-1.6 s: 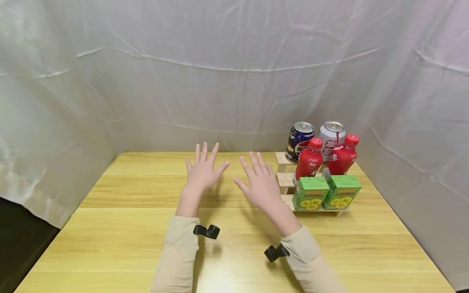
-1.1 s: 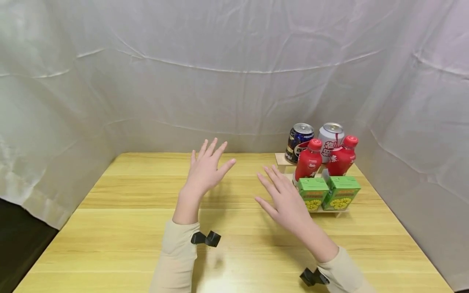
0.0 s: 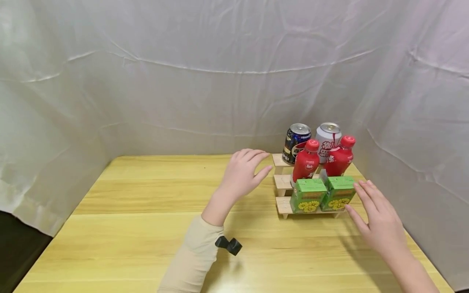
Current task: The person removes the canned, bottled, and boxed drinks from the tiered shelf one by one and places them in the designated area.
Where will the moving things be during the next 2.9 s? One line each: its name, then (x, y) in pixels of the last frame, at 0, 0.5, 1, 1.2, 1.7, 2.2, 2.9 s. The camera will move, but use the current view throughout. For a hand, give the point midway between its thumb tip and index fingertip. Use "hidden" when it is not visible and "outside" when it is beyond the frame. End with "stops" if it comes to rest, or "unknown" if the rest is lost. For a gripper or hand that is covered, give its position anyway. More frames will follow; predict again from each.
left hand: (272, 161) (277, 159) (280, 159) (281, 158) (283, 157) (294, 152) (297, 137)
right hand: (350, 196) (350, 207) (346, 214) (344, 217) stops

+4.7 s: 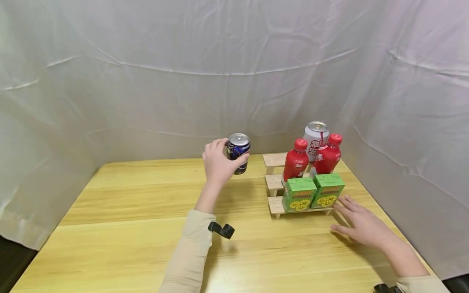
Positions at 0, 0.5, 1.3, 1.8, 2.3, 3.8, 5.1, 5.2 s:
dark blue Pepsi can: (238, 153) (213, 152) (181, 164) (177, 169) stops
left hand: (240, 148) (214, 147) (181, 159) (178, 164) (177, 167) (226, 144) (279, 140) (283, 139)

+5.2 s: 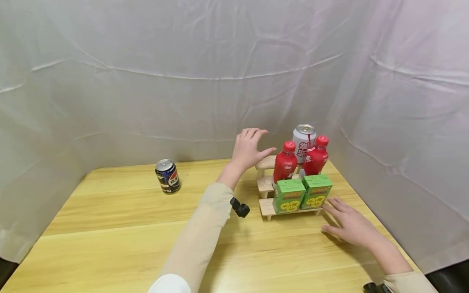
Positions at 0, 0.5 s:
left hand: (273, 141) (288, 136)

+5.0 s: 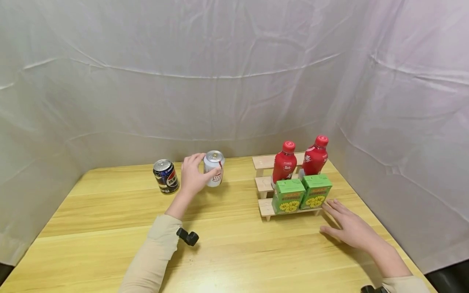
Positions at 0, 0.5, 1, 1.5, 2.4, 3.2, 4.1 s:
left hand: (214, 162) (212, 166) (210, 166) (207, 167) (216, 157) (251, 153) (284, 161)

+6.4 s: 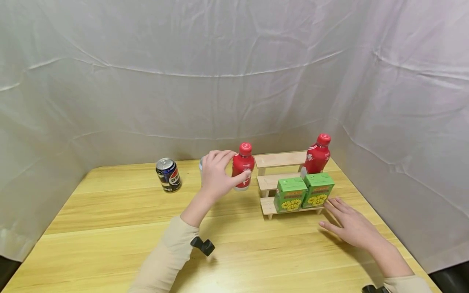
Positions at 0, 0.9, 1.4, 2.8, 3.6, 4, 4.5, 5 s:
red drink bottle: (243, 168) (210, 176) (192, 180) (166, 192) (161, 192) stops
left hand: (245, 163) (212, 172) (192, 176) (166, 188) (160, 187) (156, 184) (161, 174) (184, 170)

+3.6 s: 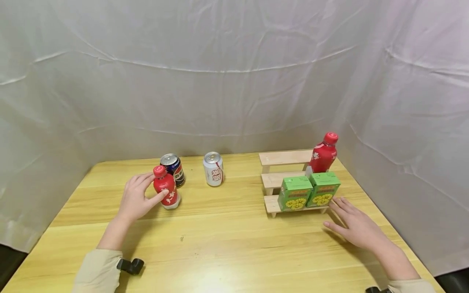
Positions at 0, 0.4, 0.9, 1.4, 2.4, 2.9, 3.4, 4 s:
left hand: (164, 183) (160, 180) (165, 170) (188, 166) (252, 158) (279, 158) (300, 155) (318, 153)

